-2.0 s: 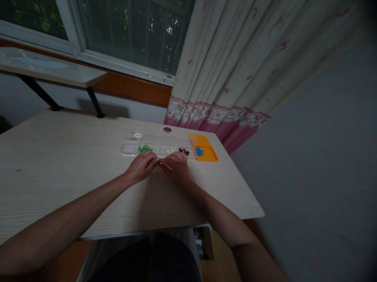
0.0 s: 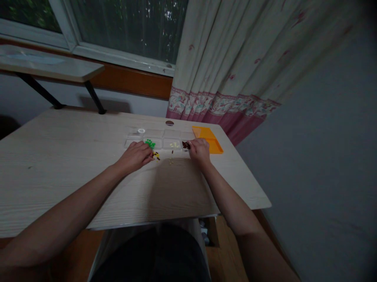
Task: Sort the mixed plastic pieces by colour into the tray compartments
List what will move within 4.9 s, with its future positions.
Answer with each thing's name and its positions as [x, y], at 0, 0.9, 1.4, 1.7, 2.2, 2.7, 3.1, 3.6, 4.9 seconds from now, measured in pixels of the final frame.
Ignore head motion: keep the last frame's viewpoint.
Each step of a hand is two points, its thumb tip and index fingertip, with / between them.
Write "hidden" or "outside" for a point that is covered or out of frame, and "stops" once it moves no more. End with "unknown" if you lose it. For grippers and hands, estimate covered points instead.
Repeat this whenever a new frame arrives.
small brown plastic piece: [152, 157] [162, 156] [161, 158] [161, 157] [190, 144] hidden hidden hidden hidden
small brown plastic piece: hidden hidden hidden hidden [147, 153] [147, 153] [147, 153] [149, 153] [159, 155]
left hand: [154, 160]/[150, 157] [161, 156]/[158, 161] [161, 156]/[158, 162] [161, 155]/[157, 162] [149, 144]/[146, 152] [144, 146]/[141, 150] [148, 154]/[145, 152] [150, 155]/[148, 155] [163, 158]/[163, 161]
right hand: [189, 143]/[187, 143] [164, 159]/[161, 157] [163, 161]/[160, 161] [165, 160]/[162, 160] [192, 143]/[191, 143] [192, 142]/[191, 143] [189, 144]/[188, 144] [185, 145]/[184, 146] [165, 162]/[156, 157]

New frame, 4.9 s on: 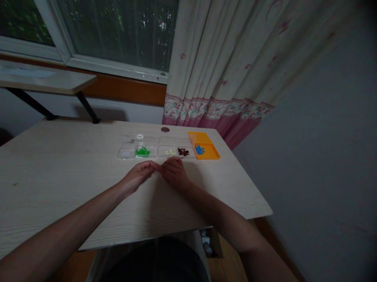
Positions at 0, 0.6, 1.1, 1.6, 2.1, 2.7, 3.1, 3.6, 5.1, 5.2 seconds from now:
small brown plastic piece: [153, 164] [165, 158] [186, 149] hidden hidden hidden hidden hidden hidden hidden
left hand: [157, 167]/[158, 170] [157, 164]/[159, 161] [148, 159]/[151, 158] [149, 168]/[154, 166] [153, 170]/[152, 169] [155, 166]/[154, 168] [159, 169]/[156, 171] [159, 169]/[156, 174] [146, 159]/[147, 156] [146, 159]/[148, 156]
right hand: [161, 171]/[150, 166] [167, 160]/[165, 158] [190, 148]/[187, 148] [187, 149]/[184, 150] [188, 146]/[184, 146] [156, 175]/[154, 165] [155, 175]/[157, 169] [154, 174]/[159, 169] [169, 161]/[170, 161] [168, 162]/[170, 161]

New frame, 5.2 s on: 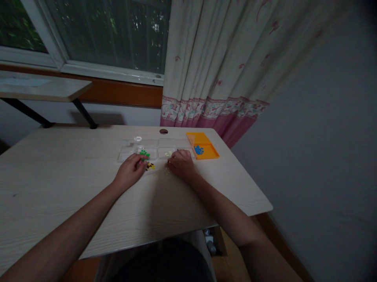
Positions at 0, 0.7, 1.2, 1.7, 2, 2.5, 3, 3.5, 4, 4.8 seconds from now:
small brown plastic piece: [167, 163] [166, 163] [169, 158] [183, 151] hidden hidden hidden hidden hidden hidden
small brown plastic piece: hidden hidden hidden hidden [146, 170] [146, 169] [146, 167] [147, 166] [148, 167] [152, 165]
left hand: [146, 163]/[148, 159] [147, 164]/[150, 161] [148, 165]/[151, 161] [147, 164]/[150, 161] [145, 163]/[147, 161] [146, 167]/[149, 165] [148, 168]/[147, 168] [148, 167]/[146, 169] [149, 168]/[147, 169] [151, 165]/[151, 168]
right hand: [167, 164]/[169, 163] [167, 164]/[168, 165] [171, 157]/[171, 158] [184, 149]/[184, 151] [186, 148]/[184, 150] [185, 148]/[184, 150] [185, 148]/[183, 150] [180, 150]/[179, 152] [159, 165]/[157, 164] [153, 168]/[153, 166]

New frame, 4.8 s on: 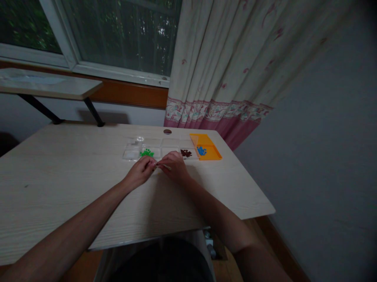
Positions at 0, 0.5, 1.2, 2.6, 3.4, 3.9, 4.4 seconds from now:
small brown plastic piece: [157, 164] [190, 150] hidden hidden hidden hidden hidden
small brown plastic piece: hidden [154, 169] [153, 170] [157, 165] [189, 152] hidden hidden
right hand: [157, 166]/[157, 164] [190, 149]/[189, 150] [191, 148]/[189, 150] [160, 168]/[158, 167] [190, 151]/[189, 151] [190, 147]/[188, 148] [187, 147]/[185, 148]

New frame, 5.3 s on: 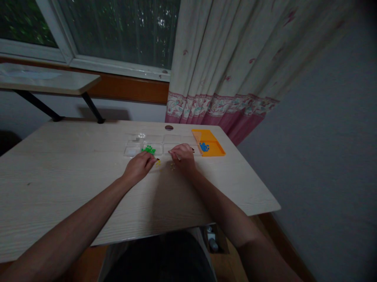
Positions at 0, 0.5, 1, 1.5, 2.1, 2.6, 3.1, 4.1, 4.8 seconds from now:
small brown plastic piece: [155, 159] [158, 159] [175, 150] [190, 146] hidden hidden hidden hidden hidden
small brown plastic piece: [158, 160] [158, 160] [158, 160] [158, 160] [158, 160] [158, 160] [159, 159] [164, 161] [187, 147]
left hand: [156, 159]/[153, 162] [158, 157]/[156, 163] [151, 156]/[151, 150] [150, 160]/[149, 153] [149, 160]/[148, 150] [149, 161]/[149, 150] [150, 161]/[153, 153] [159, 168]/[156, 162] [158, 165]/[156, 165]
right hand: [170, 153]/[169, 153] [160, 162]/[159, 161] [177, 149]/[175, 151] [191, 145]/[190, 147] [203, 142]/[201, 136] [196, 144]/[193, 139] [166, 162]/[158, 159] [166, 160]/[165, 161] [190, 146]/[188, 145]

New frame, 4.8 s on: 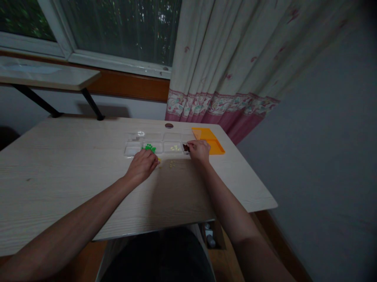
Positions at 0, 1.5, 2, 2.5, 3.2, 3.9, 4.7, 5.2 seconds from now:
pale yellow plastic piece: hidden [144, 177] [146, 175] [176, 146] hidden hidden hidden hidden
left hand: [158, 162]/[156, 162] [149, 148]/[149, 150] [151, 149]/[151, 151] [157, 160]/[160, 157] [161, 162]/[163, 155] [160, 161]/[159, 158] [135, 146]/[133, 147] [140, 147]/[140, 148]
right hand: [190, 144]/[188, 143] [145, 181]/[144, 175] [149, 175]/[148, 175] [178, 146]/[178, 147] [162, 158]/[162, 159] [162, 157]/[159, 162] [164, 162]/[162, 160] [163, 163]/[162, 162]

